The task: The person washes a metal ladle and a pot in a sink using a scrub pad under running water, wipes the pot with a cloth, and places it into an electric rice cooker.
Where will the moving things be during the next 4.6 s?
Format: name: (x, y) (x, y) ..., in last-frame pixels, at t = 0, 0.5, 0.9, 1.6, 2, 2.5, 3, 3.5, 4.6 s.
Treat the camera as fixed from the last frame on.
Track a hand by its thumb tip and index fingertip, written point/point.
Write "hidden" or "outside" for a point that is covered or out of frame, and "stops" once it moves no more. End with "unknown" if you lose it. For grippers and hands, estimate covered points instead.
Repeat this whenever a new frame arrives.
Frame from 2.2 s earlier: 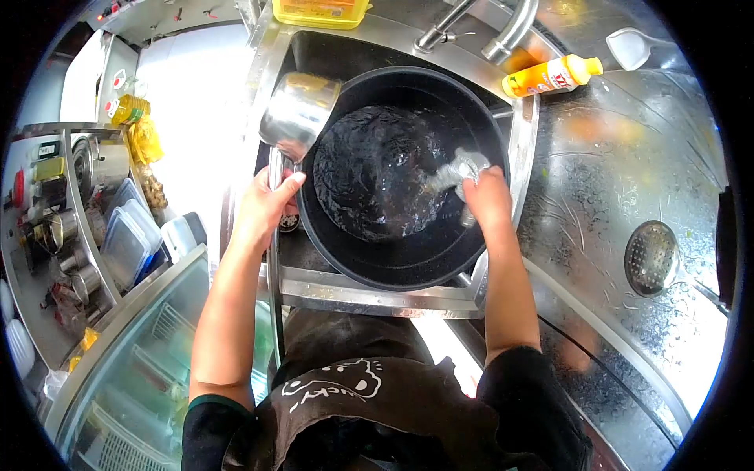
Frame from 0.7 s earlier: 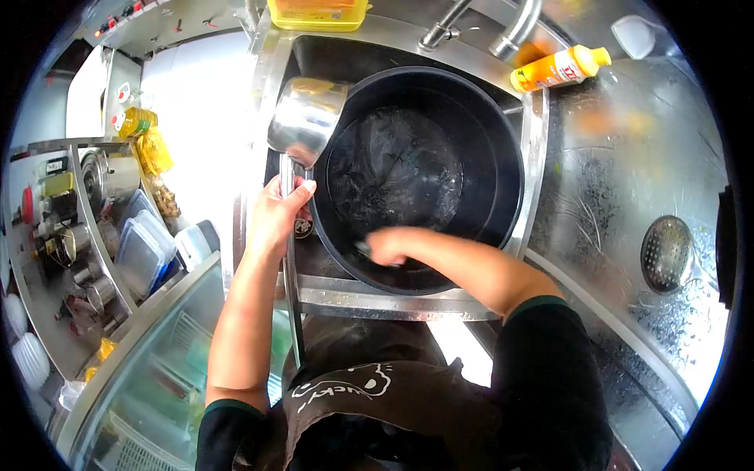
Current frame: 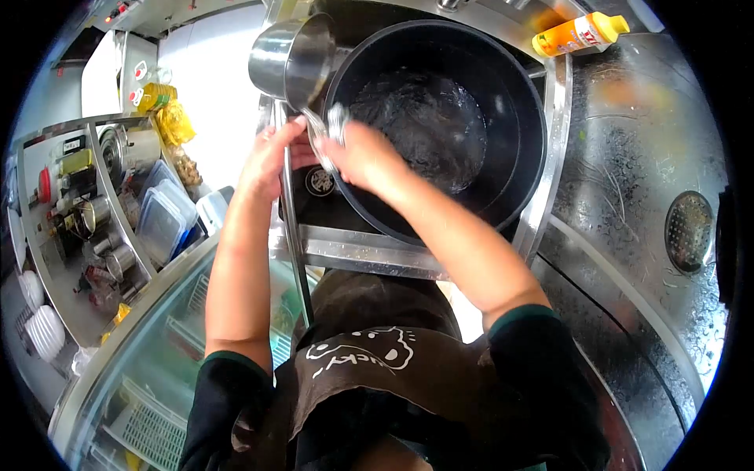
large black pot: (434, 133) (435, 133) (436, 132) (436, 132) (436, 132) (436, 132) (438, 134) (439, 133) (368, 141)
long-handled metal ladle: (287, 88) (278, 73) (236, 83) (232, 77) (244, 67) (296, 94) (335, 87) (331, 46) hidden
gray scrub cloth: (330, 127) (496, 165) (402, 190) (430, 22) (524, 154) (508, 162) (508, 199) (509, 190) (438, 207)
left hand: (305, 120)/(316, 128) (295, 109)/(302, 110) (263, 120)/(271, 123) (256, 119)/(263, 123) (268, 115)/(274, 117) (296, 153)/(301, 141) (327, 135)/(320, 136) (344, 107)/(327, 109) unknown
right hand: (325, 141)/(339, 146) (509, 175)/(509, 165) (421, 199)/(416, 189) (429, 41)/(431, 26) (530, 157)/(532, 139) (528, 186)/(519, 174) (525, 200)/(536, 193) (525, 191)/(550, 171) (464, 210)/(477, 174)

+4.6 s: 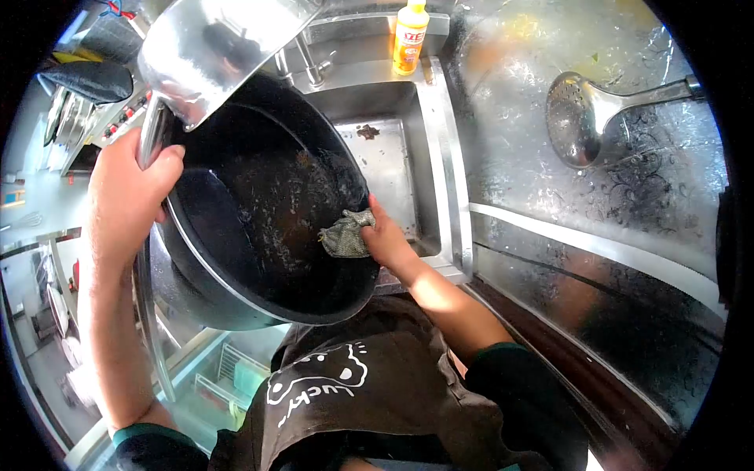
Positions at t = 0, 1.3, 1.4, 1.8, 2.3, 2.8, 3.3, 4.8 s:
large black pot: (259, 206) (207, 220) (201, 220) (190, 224) (201, 221) (247, 212) (304, 177) (318, 176)
long-handled metal ladle: (200, 71) (193, 63) (194, 59) (183, 60) (148, 68) (141, 85) (182, 141) (224, 205)
gray scrub cloth: (346, 234) (289, 260) (283, 262) (274, 267) (292, 261) (352, 241) (402, 194) hidden
left hand: (177, 147)/(163, 164) (185, 102)/(168, 115) (189, 95)/(171, 106) (181, 92)/(162, 104) (150, 106)/(135, 126) (145, 151)/(133, 187) (193, 199)/(188, 209) (234, 226)/(244, 231)
right hand: (366, 229)/(374, 199) (305, 253)/(308, 224) (299, 255)/(301, 227) (285, 263)/(288, 233) (307, 256)/(312, 224) (372, 234)/(375, 198) (418, 191)/(431, 147) (342, 78)/(345, 79)

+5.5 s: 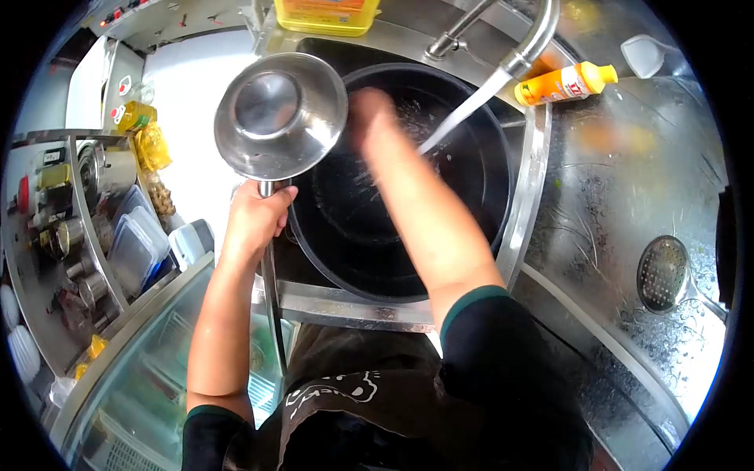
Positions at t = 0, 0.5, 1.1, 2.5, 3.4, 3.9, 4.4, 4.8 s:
long-handled metal ladle: (278, 132) (305, 137) (323, 149) (396, 135) (422, 175) (367, 169) (397, 165) (432, 202)
gray scrub cloth: hidden (432, 131) (393, 91) (463, 134) (426, 143) (415, 146) (430, 120) (435, 125)
left hand: (292, 188)/(286, 197) (282, 186)/(273, 167) (287, 198)/(273, 153) (388, 172)/(377, 168) (384, 237)/(385, 206) (351, 237)/(336, 222) (364, 236)/(364, 211) (421, 241)/(406, 218)
right hand: (351, 95)/(342, 98) (444, 107)/(435, 103) (384, 93)/(388, 92) (429, 134)/(451, 119) (468, 112)/(439, 116) (402, 166)/(407, 153) (431, 146)/(428, 108) (447, 145)/(426, 135)

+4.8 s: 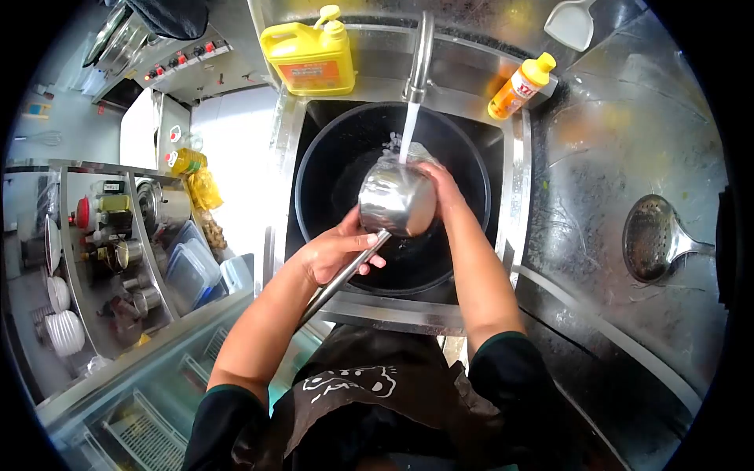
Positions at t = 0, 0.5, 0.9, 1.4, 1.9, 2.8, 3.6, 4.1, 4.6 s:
long-handled metal ladle: (392, 207) (392, 218) (421, 224) (380, 176) (381, 167) (207, 228) (191, 383) (124, 230) (66, 174)
gray scrub cloth: (406, 153) (391, 149) (391, 180) (395, 189) (433, 196) (463, 145) (419, 235) (437, 217) (383, 231)
left hand: (382, 234)/(379, 223) (393, 253)/(395, 247) (403, 268)/(401, 268) (372, 224)/(379, 203) (367, 236)/(363, 221) (299, 264)/(295, 224) (237, 290)/(231, 284) (219, 283)/(215, 304) (169, 244)/(173, 259)
right hand: (417, 167)/(402, 162) (392, 176)/(384, 156) (401, 170)/(377, 176) (403, 187)/(402, 157) (438, 167)/(438, 148) (466, 110)/(467, 95) (389, 256)/(379, 235) (424, 225)/(436, 216) (339, 291)/(348, 267)

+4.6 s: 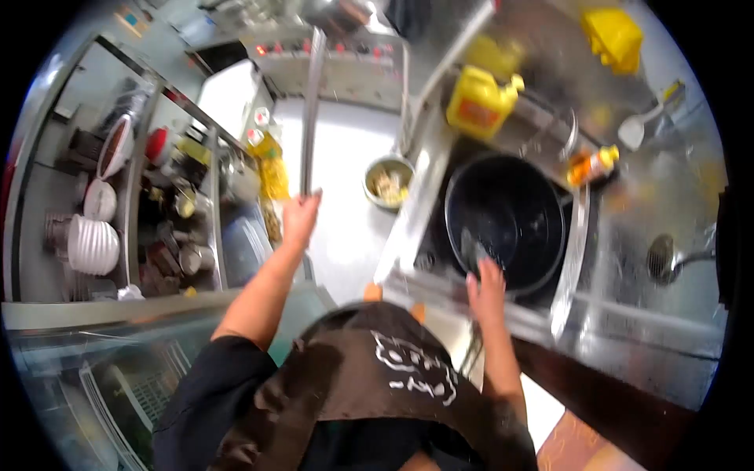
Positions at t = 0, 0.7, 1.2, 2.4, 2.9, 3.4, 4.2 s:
long-handled metal ladle: (318, 53) (250, 42) (222, 62) outside outside outside hidden
gray scrub cloth: (476, 252) (478, 256) (478, 256) (478, 256) (478, 256) (478, 256) (446, 220)
left hand: (319, 195)/(314, 211) (281, 145)/(280, 156) (243, 135)/(245, 145) (285, 16)/(280, 13) (289, 21)/(287, 20) (345, 34)/(357, 28) (494, 161)/(505, 152)
right hand: (470, 279)/(482, 261) (446, 283)/(464, 268) (450, 276)/(466, 267) (343, 118)/(345, 122) (343, 141)/(346, 150) (401, 162)/(405, 166) (441, 227)/(443, 227)

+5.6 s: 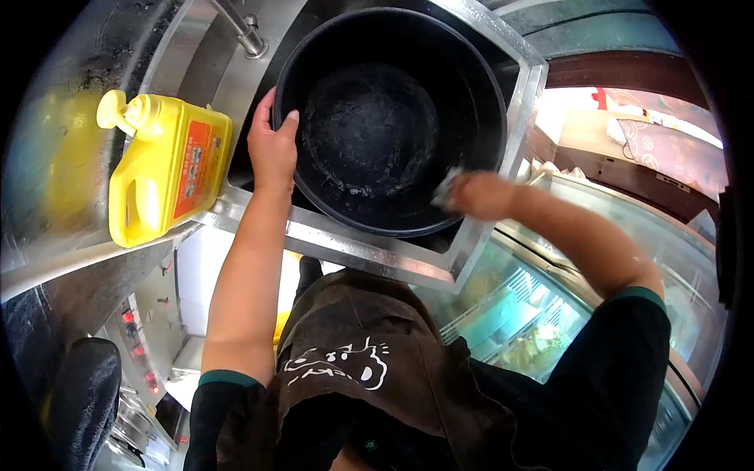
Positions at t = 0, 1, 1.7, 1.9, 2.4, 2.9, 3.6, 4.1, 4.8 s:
large black pot: (390, 122) (388, 106) (394, 101) (389, 91) (390, 94) (381, 110) (375, 112) (373, 113) (387, 108)
gray scrub cloth: (447, 190) (299, 130) (341, 34) (431, 70) (339, 45) (383, 193) (318, 171) (303, 104) (303, 88)
left hand: (295, 111)/(281, 89) (282, 105)/(276, 87) (281, 108)/(274, 93) (278, 113)/(273, 95) (259, 109)/(282, 91) (286, 110)/(287, 90) (278, 108)/(283, 90) (281, 113)/(284, 97) (284, 111)/(281, 92)
right hand: (460, 208)/(454, 205) (309, 105)/(308, 104) (351, 34)/(344, 37) (409, 78)/(412, 74) (355, 34)/(344, 40) (408, 193)/(416, 186) (345, 195)/(335, 186) (314, 101)/(317, 93) (303, 119)/(309, 99)

